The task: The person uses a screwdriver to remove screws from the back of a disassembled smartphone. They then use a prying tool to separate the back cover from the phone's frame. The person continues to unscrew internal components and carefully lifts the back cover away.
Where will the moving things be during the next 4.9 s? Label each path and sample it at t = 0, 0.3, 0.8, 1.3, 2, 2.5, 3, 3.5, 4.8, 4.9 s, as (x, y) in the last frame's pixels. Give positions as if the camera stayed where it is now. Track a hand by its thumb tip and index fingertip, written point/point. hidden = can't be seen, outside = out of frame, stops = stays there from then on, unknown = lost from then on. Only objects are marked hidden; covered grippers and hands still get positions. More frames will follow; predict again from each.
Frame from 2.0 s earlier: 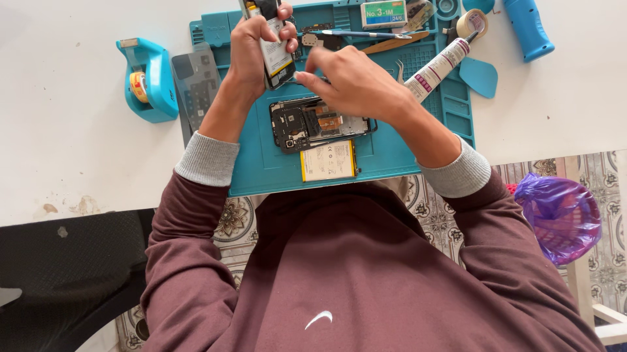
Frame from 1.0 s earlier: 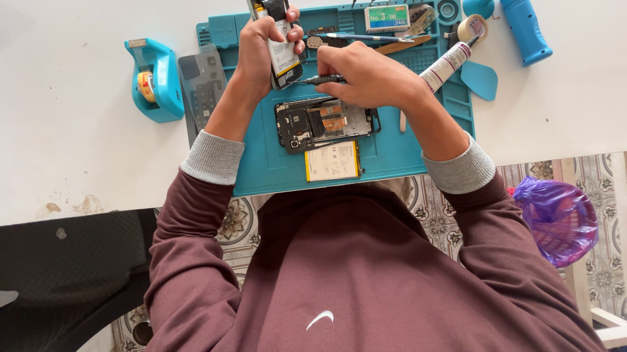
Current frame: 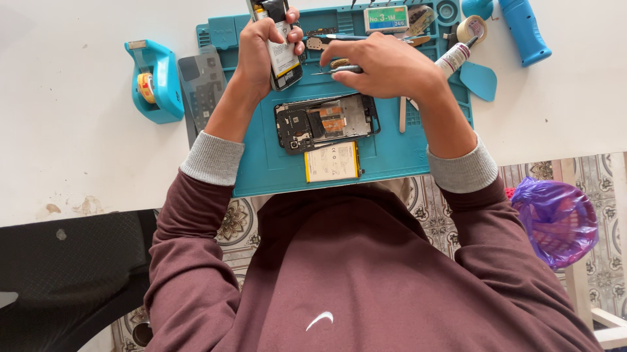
dark gray precision screwdriver: (346, 69) (343, 71) (339, 72) (317, 81) (316, 76) (319, 78) (318, 83) (318, 84) (314, 80) (314, 79)
right hand: (341, 76)/(330, 59) (334, 76)/(320, 63) (323, 74)/(310, 46) (307, 92)/(299, 76) (302, 87)/(304, 71) (302, 80)/(333, 89) (295, 88)/(313, 83) (297, 90)/(307, 74) (306, 97)/(307, 50) (298, 86)/(307, 47)

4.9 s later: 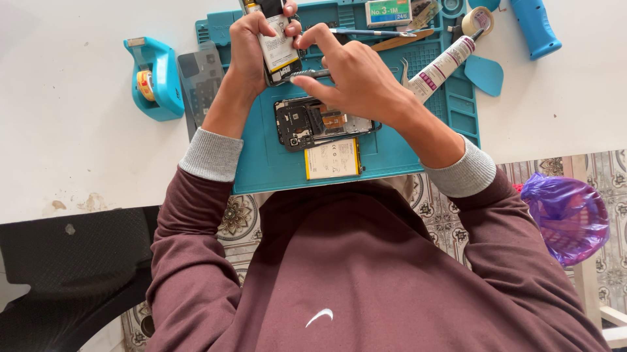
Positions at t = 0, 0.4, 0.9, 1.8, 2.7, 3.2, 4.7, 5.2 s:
dark gray precision screwdriver: (312, 74) (312, 77) (314, 77) (347, 67) (343, 64) hidden (342, 64) (345, 59)
right hand: (296, 81)/(304, 42) (298, 96)/(309, 58) (298, 88)/(307, 71) (347, 70)/(331, 51) (354, 71)/(332, 54) (346, 69)/(323, 53) (344, 67)/(335, 56) (347, 68)/(323, 54)

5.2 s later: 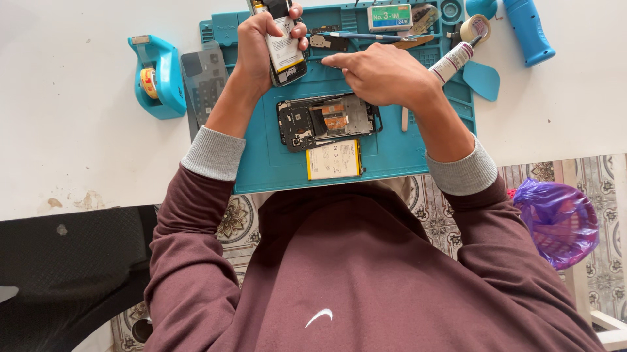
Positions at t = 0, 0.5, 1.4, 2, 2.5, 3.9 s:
opened smartphone with exposed battery: (281, 40) (282, 39) (288, 30) (295, 57) (297, 67) (276, 42)
dark gray precision screwdriver: (347, 61) (350, 56) (379, 5) (347, 17) (335, 38) (362, 19)
pale green camera lens cover: hidden hidden hidden (306, 9) (317, 20) (368, 81)
left hand: (278, 28)/(287, 14) (279, 27)/(288, 13) (283, 3)/outside (257, 3)/(327, 31) (271, 10)/(337, 45) (261, 0)/(314, 6)
right hand: (349, 70)/(326, 56) (353, 61)/(351, 45) (363, 3)/(366, 13) (326, 35)/outside (320, 45)/(329, 7) (364, 28)/(366, 7)

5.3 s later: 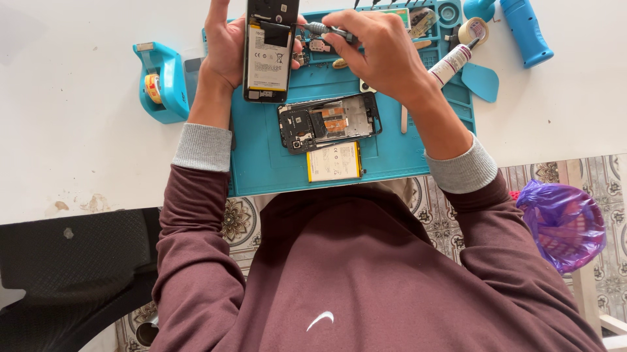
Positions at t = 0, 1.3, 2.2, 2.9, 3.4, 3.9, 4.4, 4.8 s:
opened smartphone with exposed battery: (269, 44) (264, 49) (242, 27) (256, 41) (258, 41) (261, 44) (264, 46) (266, 49)
dark gray precision screwdriver: (331, 30) (321, 32) (288, 53) (333, 8) (321, 25) (322, 27) stops
left hand: outside/(297, 7) (266, 40)/(293, 15) (215, 7)/outside (250, 20)/(274, 8) (248, 18)/(288, 17) (251, 27)/(286, 24) (262, 40)/(298, 21) (263, 46)/(302, 23)
right hand: (325, 37)/(328, 21) (318, 35)/(320, 24) (305, 57)/(288, 38) (335, 8)/outside (324, 24)/(322, 16) (325, 24)/(324, 17) (316, 35)/(326, 33) (319, 39)/(320, 21)

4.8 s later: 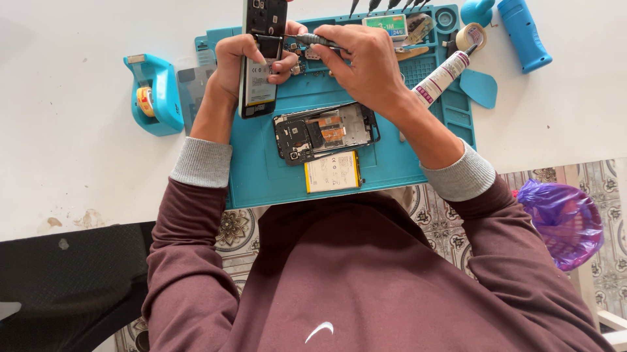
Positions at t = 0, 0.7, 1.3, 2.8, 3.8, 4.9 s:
left hand: (258, 57)/(298, 33) (256, 66)/(294, 7) (253, 61)/(289, 6) (255, 60)/(290, 8) (256, 62)/(291, 9) (260, 57)/(298, 2)
right hand: (315, 49)/(317, 31) (310, 53)/(314, 40) (303, 51)/(313, 38) (303, 65)/(325, 20) (306, 70)/(324, 32) (314, 48)/(321, 44)

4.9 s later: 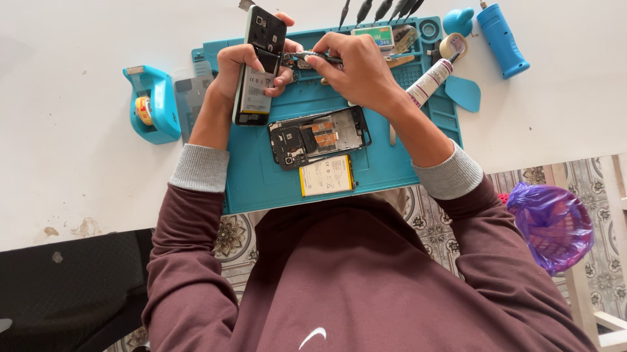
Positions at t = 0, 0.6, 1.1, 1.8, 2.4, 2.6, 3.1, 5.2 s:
opened smartphone with exposed battery: (259, 66) (261, 69) (262, 70) (262, 70) (262, 71) (262, 71) (259, 72) (234, 63)
dark gray precision screwdriver: (319, 58) (319, 60) (319, 67) (319, 65) (333, 85) (334, 88) (335, 95) hidden
left hand: (257, 67)/(293, 16) (259, 72)/(297, 22) (260, 71)/(295, 23) (259, 67)/(296, 25) (263, 65)/(299, 23) (264, 65)/(301, 22) (260, 64)/(301, 17) (212, 24)/(235, 35)
right hand: (309, 59)/(316, 54) (311, 65)/(314, 49) (311, 70)/(312, 55) (309, 68)/(311, 53) (326, 86)/(314, 82) (328, 88)/(311, 85) (329, 97)/(306, 81) (309, 162)/(314, 108)

